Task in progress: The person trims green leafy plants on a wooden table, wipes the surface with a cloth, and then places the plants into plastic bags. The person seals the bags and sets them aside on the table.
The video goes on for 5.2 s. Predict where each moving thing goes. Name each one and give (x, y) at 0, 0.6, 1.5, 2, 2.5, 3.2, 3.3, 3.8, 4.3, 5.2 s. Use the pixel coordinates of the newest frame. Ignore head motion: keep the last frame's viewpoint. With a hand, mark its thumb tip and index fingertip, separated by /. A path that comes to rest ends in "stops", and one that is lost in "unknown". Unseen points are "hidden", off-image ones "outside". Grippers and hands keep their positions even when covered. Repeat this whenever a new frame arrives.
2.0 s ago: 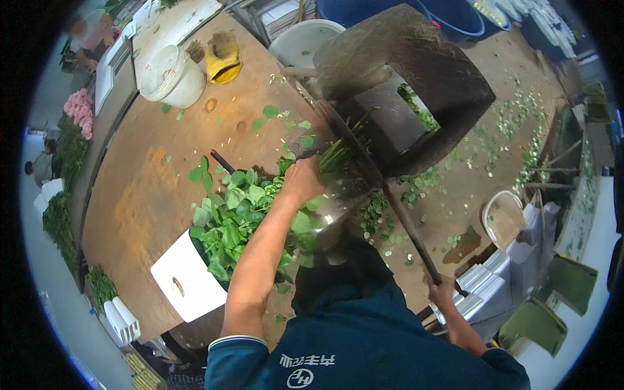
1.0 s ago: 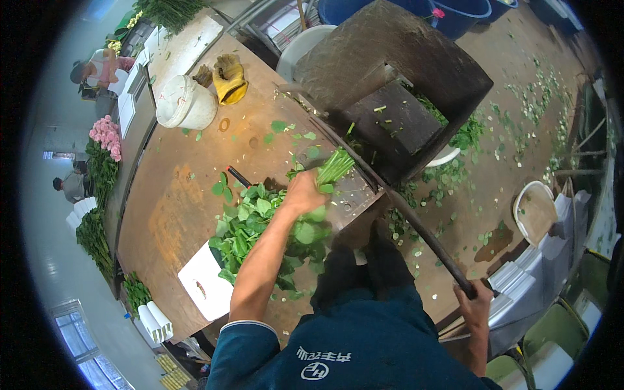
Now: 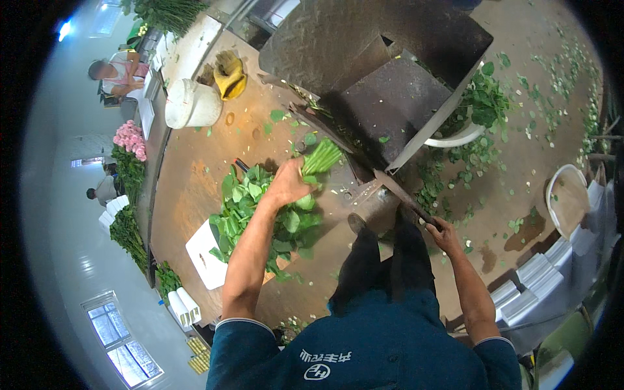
leafy bouquet in white wrapper: (256, 210) (237, 244) (242, 262) (229, 257) (211, 245) (211, 241) (211, 242) (205, 238) (203, 238) (195, 244)
metal stem cutter lever: (395, 189) (338, 181) stops
tan rubber band: hidden hidden hidden hidden hidden hidden hidden (242, 127) (211, 161) (216, 188)
left hand: (315, 186)/(314, 169) (304, 245)/(305, 228) (318, 264)/(320, 249) (282, 242)/(279, 221) (231, 208)/(229, 201) (233, 202)/(228, 196) (233, 203)/(229, 198) (227, 195)/(223, 186) (226, 192)/(224, 183) (218, 209)/(214, 197)
right hand: (428, 227)/(429, 222) (355, 220)/(348, 200) (354, 254)/(358, 253) (402, 235)/(403, 229) (244, 127)/(250, 123) (247, 111)/(253, 108) (249, 112)/(254, 108) (238, 124)/(243, 121) (213, 161)/(215, 158) (205, 178)/(213, 181)

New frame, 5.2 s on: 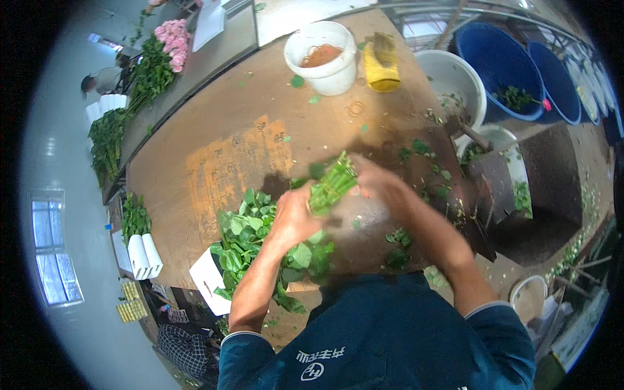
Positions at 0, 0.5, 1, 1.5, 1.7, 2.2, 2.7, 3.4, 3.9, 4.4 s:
leafy bouquet in white wrapper: (263, 239) (269, 223) (249, 235) (258, 235) (260, 234) (265, 235) (225, 245) (239, 158) (245, 173) (239, 183)
black and red marker: (357, 176) (357, 176) (357, 176) (357, 176) (357, 176) (357, 176) (364, 177) (370, 209) (370, 224) (297, 220)
tan rubber band: (350, 192) (344, 211) (304, 197) (319, 197) (327, 193) (329, 192) (192, 189) hidden hidden hidden
left hand: (324, 211)/(323, 193) (336, 198)/(327, 184) (296, 208)/(295, 196) (312, 206)/(306, 197) (319, 206)/(314, 196) (330, 205)/(323, 193) (212, 201)/(205, 186) (201, 115)/(201, 115) (199, 139)/(202, 138) (244, 200)/(239, 188)
right hand: (332, 169)/(334, 175) (336, 259)/(344, 259) (326, 191)/(326, 201) (340, 188)/(346, 191) (350, 189)/(355, 191) (351, 211)/(353, 199) (361, 186)/(368, 185) (362, 215)/(366, 220) (362, 229)/(365, 239) (284, 231)/(283, 223)

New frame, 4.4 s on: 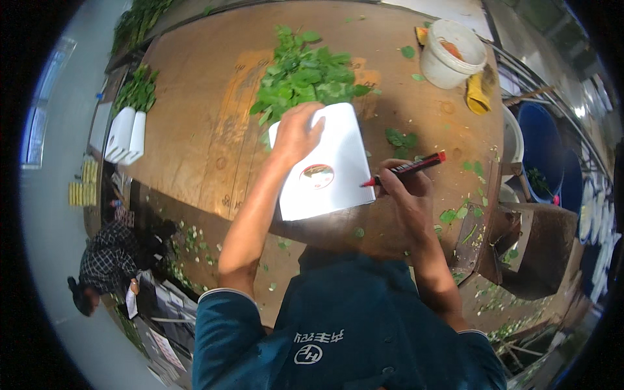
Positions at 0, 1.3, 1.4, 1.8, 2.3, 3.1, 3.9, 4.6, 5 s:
black and red marker: (406, 169) (347, 159) (350, 160) (408, 144) (447, 178) (461, 181) (465, 180) (470, 176) (517, 132)
red marker cap: hidden hidden hidden hidden hidden (421, 63) (422, 54) (425, 53) (435, 53)
left hand: (323, 120)/(321, 106) (334, 126)/(331, 112) (334, 126)/(331, 111) (324, 130)/(324, 115) (406, 67)/(406, 59) (433, 52)/(439, 52) (438, 52)/(441, 49) (454, 42)/(449, 45) (462, 40)/(463, 47)
right hand: (383, 172)/(380, 164) (341, 165)/(343, 168) (340, 165)/(344, 169) (389, 149)/(383, 157) (421, 180)/(416, 186) (435, 189)/(432, 193) (440, 185)/(436, 189) (446, 181)/(441, 185) (483, 135)/(482, 133)

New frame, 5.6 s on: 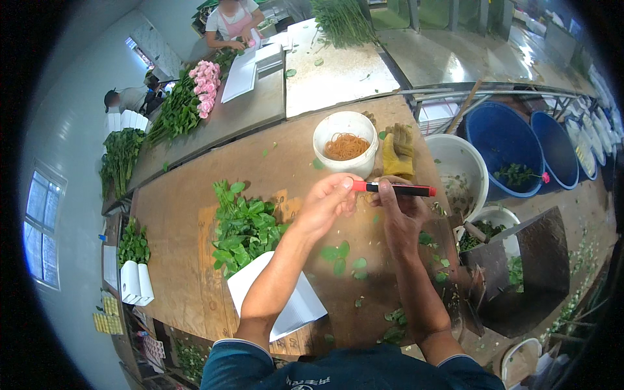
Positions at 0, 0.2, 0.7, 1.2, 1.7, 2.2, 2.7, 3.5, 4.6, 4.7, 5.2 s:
leafy bouquet in white wrapper: (253, 249) (253, 249) (253, 249) (250, 247) (235, 249) (234, 252) (236, 250) (230, 249) stops
black and red marker: (400, 189) (399, 194) (382, 205) (353, 146) stops
red marker cap: (359, 185) (360, 192) (351, 209) (337, 141) stops
yellow work glove: (397, 152) (397, 152) (397, 152) (397, 152) (397, 152) (397, 152) (397, 152) (387, 194) (396, 119) (394, 128) (382, 244)
tan rubber band: (369, 199) (369, 199) (369, 199) (369, 199) (371, 200) (380, 199) (363, 129) hidden hidden hidden hidden
left hand: (347, 179)/(361, 182) (349, 190)/(362, 191) (340, 205)/(351, 205) (312, 282)/(308, 281) (269, 286)/(268, 286) (232, 290)/(231, 286) (246, 296)/(237, 285) (240, 298)/(228, 281) (240, 305)/(233, 294) (245, 305)/(225, 289) (241, 297)/(229, 281)
right hand: (386, 183)/(383, 179) (383, 189)/(379, 187) (366, 201)/(361, 202) (367, 141)/(371, 137) (369, 198)/(375, 193) (377, 198)/(384, 200) (366, 124)/(370, 124) (389, 218)/(393, 197) (402, 134)/(402, 123) (402, 146)/(401, 134) (392, 260)/(385, 243)

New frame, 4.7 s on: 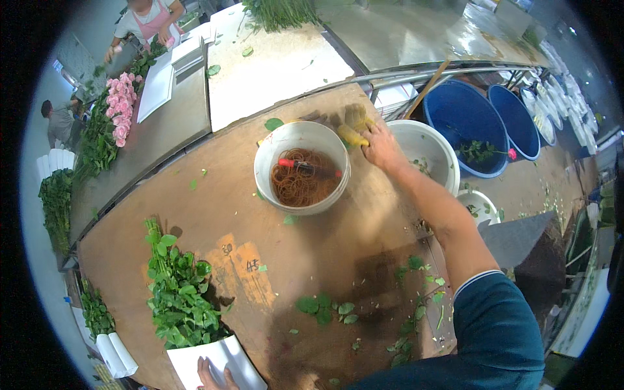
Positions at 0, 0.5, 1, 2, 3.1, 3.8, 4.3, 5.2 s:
yellow work glove: (353, 127) (363, 277) (379, 234) (374, 261) (178, 165) (333, 343) (350, 331) (419, 241)
left hand: (232, 370)/(204, 359) (225, 367)/(206, 356) (223, 368)/(203, 357) (285, 133)/(287, 119) (238, 371)/(207, 356) (193, 363)/(168, 348) (187, 355)/(165, 342) (181, 350)/(160, 337)
right hand: (364, 147)/(360, 132) (377, 287)/(366, 271) (385, 255)/(388, 229) (382, 279)/(376, 262) (213, 166)/(213, 158) (353, 344)/(330, 343) (363, 328)/(347, 328) (422, 252)/(418, 235)

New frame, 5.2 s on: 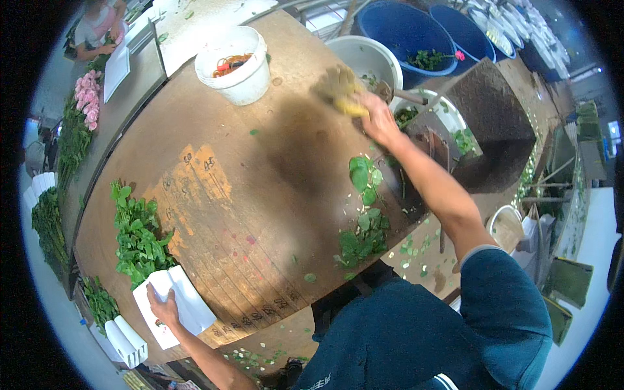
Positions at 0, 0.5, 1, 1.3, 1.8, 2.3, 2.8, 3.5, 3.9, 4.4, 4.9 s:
yellow work glove: (343, 93) (375, 117) (389, 163) (418, 207) (358, 226) (292, 221) (228, 251) (305, 246) (429, 238) (431, 248) (436, 249)
left hand: (169, 293)/(148, 284) (168, 289)/(147, 280) (167, 287)/(146, 278) (166, 285)/(145, 276) (167, 284)/(146, 276) (168, 281)/(145, 274) (175, 281)/(151, 274) (169, 280)/(147, 274) (197, 252)/(181, 241) (426, 226)/(427, 208) (413, 110)/(415, 109)
right hand: (360, 116)/(350, 100) (387, 143)/(384, 124) (409, 194)/(406, 167) (421, 230)/(420, 215) (375, 243)/(360, 229) (309, 236)/(291, 221) (256, 259)/(232, 249) (324, 262)/(308, 248) (437, 261)/(435, 248) (442, 263)/(435, 253) (445, 256)/(438, 249)

